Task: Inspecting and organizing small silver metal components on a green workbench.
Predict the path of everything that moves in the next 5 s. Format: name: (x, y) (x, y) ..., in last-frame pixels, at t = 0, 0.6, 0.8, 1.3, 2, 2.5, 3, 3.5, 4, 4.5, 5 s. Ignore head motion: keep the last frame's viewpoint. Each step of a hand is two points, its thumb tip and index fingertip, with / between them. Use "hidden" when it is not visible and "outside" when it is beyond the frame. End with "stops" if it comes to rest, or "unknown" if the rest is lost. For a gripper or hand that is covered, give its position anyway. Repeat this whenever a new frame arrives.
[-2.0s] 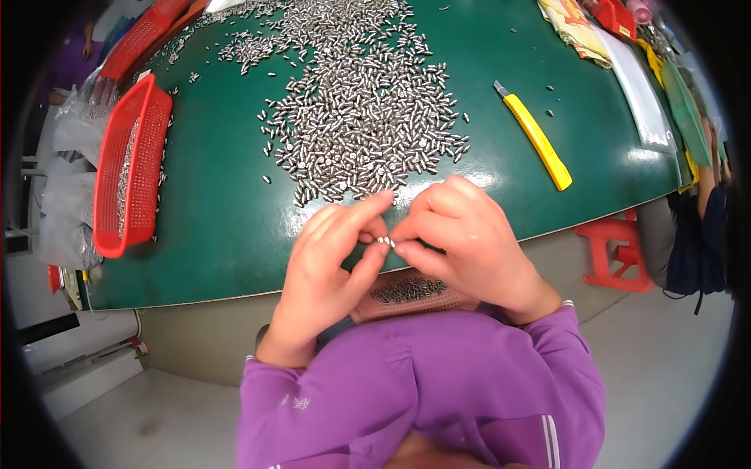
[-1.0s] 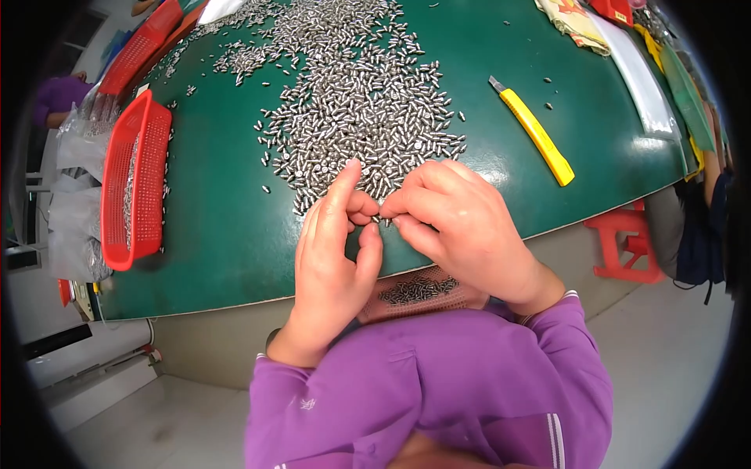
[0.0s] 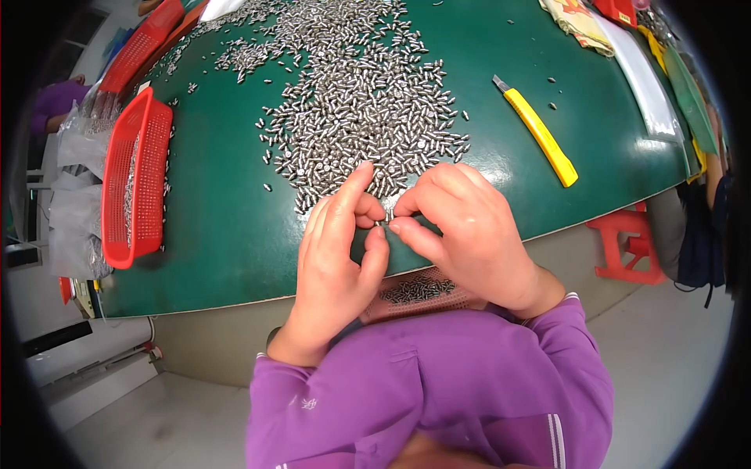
small bunch of silver metal pins: hidden hidden hidden hidden (377, 204) (375, 209) (377, 222) (380, 224) (378, 223) (378, 231) (376, 229)
left hand: (372, 230)/(367, 161) (378, 226)/(360, 156) (378, 229)/(361, 157) (372, 239)/(357, 158) (357, 220)/(343, 153) (358, 219)/(338, 155) (364, 227)/(345, 162) (365, 231)/(352, 165) (368, 233)/(346, 163) (367, 239)/(340, 169) (361, 237)/(315, 167)
right hand: (404, 221)/(413, 214) (404, 219)/(411, 213) (405, 222)/(415, 216) (409, 229)/(412, 218) (404, 262)/(400, 240) (389, 221)/(395, 207) (393, 228)/(394, 216) (399, 232)/(397, 220) (396, 229)/(399, 218) (395, 237)/(403, 227) (398, 232)/(392, 220)

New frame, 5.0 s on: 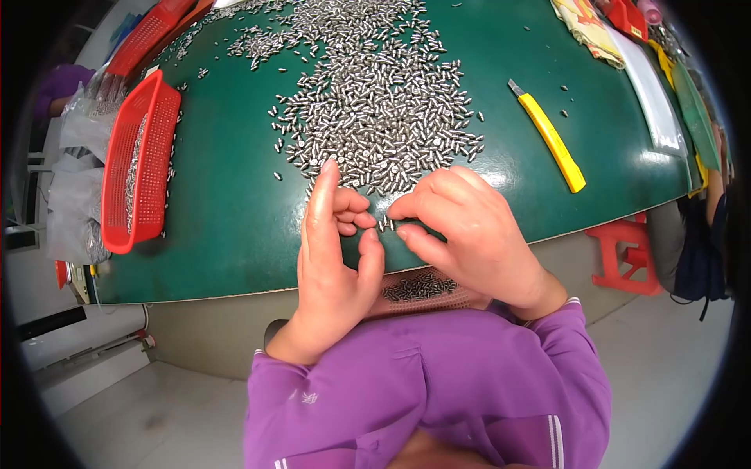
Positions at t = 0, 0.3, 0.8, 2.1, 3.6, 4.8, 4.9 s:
left hand: (370, 232)/(330, 157) (350, 235)/(344, 167) (342, 241)/(367, 186) (204, 311)/(207, 299) (383, 232)/(358, 159) (380, 237)/(348, 157) (380, 238)/(348, 157)
right hand: (408, 228)/(404, 215) (408, 243)/(398, 231) (408, 241)/(404, 233) (412, 237)/(396, 226) (409, 226)/(414, 216) stops

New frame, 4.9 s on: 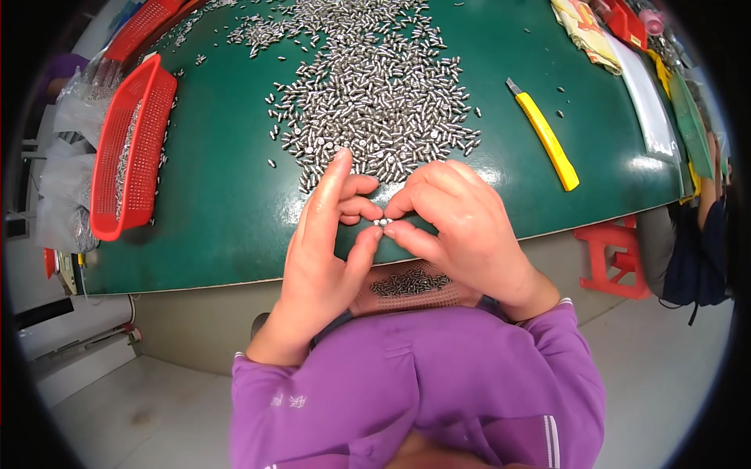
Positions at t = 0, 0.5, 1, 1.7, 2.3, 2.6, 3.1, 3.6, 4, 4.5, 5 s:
small bunch of silver metal pins: hidden hidden hidden (397, 190) (392, 200) (394, 205) (393, 207) (396, 209) (396, 211) (397, 208) (397, 216)
left hand: (372, 230)/(344, 146) (340, 218)/(307, 146) (377, 214)/(355, 136) (380, 201)/(380, 134) (382, 209)/(370, 137) (381, 210)/(385, 146) (380, 212)/(388, 149) (384, 214)/(395, 157) (379, 224)/(391, 155) (382, 220)/(372, 141) (383, 222)/(384, 153)
right hand: (398, 228)/(405, 213) (392, 243)/(391, 227) (417, 217)/(417, 198) (417, 196)/(413, 184) (409, 209)/(407, 190) (420, 209)/(428, 196) (411, 212)/(413, 200) (415, 221)/(423, 208) (418, 224)/(417, 204) (417, 221)/(416, 198) (412, 224)/(420, 211)

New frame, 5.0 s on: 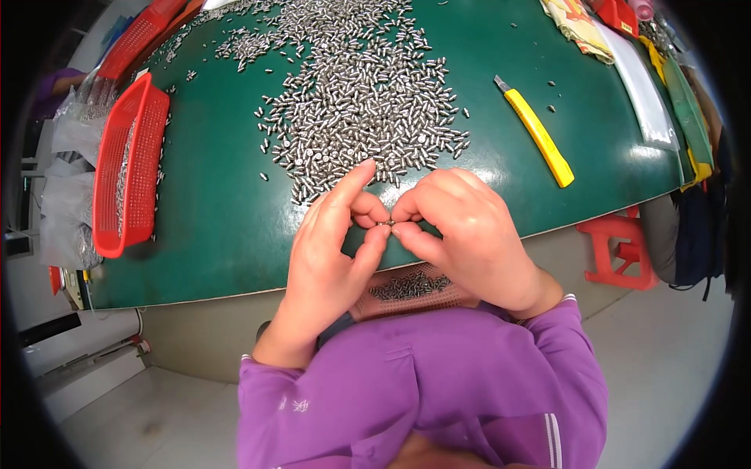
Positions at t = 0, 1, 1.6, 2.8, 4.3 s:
left hand: (377, 228)/(373, 161) (382, 229)/(373, 157) (381, 231)/(377, 158) (366, 208)/(356, 141) (374, 222)/(379, 168)
right hand: (405, 229)/(412, 216) (412, 231)/(413, 215) (414, 231)/(413, 213) (410, 228)/(404, 201) (405, 219)/(402, 209)

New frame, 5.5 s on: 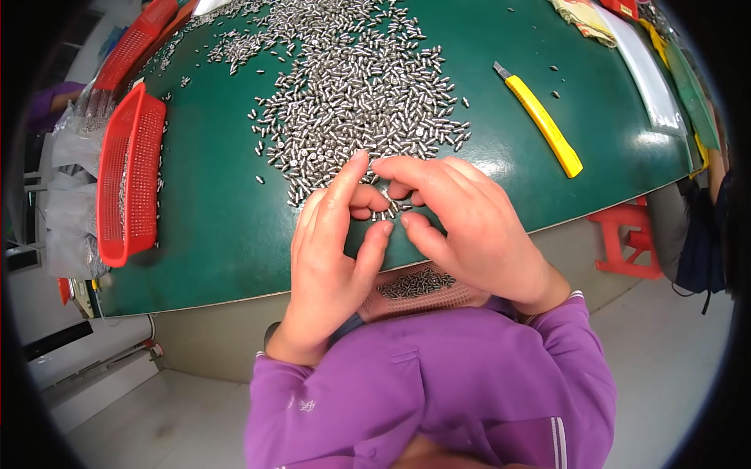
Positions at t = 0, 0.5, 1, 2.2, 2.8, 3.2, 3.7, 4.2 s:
left hand: (380, 226)/(362, 150) (381, 226)/(358, 147) (381, 223)/(358, 147) (372, 221)/(346, 147) (380, 230)/(363, 156) (374, 231)/(362, 152) (377, 230)/(362, 153) (346, 226)/(316, 144)
right hand: (415, 212)/(385, 170) (409, 211)/(381, 169) (412, 224)/(382, 191) (409, 220)/(386, 167) (406, 220)/(381, 172) (407, 220)/(380, 176) (404, 221)/(377, 174) (387, 235)/(377, 203)

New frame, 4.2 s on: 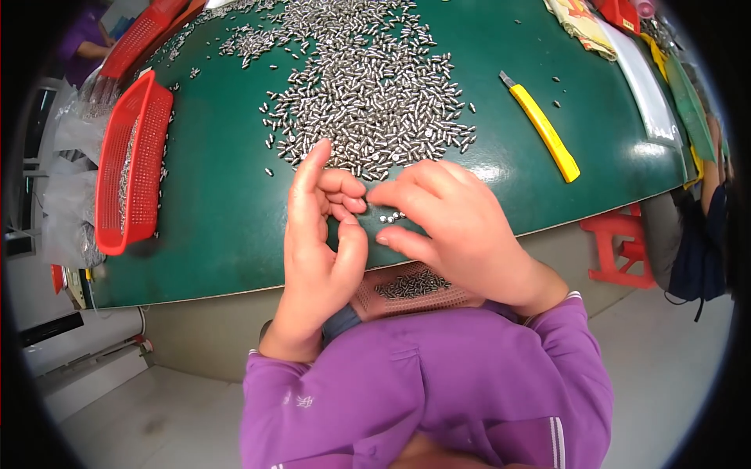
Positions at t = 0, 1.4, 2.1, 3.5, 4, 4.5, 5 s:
left hand: (351, 222)/(328, 139) (371, 209)/(350, 139) (371, 208)/(352, 137) (374, 217)/(363, 145) (366, 218)/(355, 150) (330, 217)/(295, 150) (367, 202)/(344, 130)
right hand: (392, 232)/(385, 200) (400, 201)/(394, 184) (408, 203)/(405, 191) (398, 217)/(406, 201) (395, 219)/(404, 200) (394, 238)/(392, 224) (403, 188)/(395, 169)

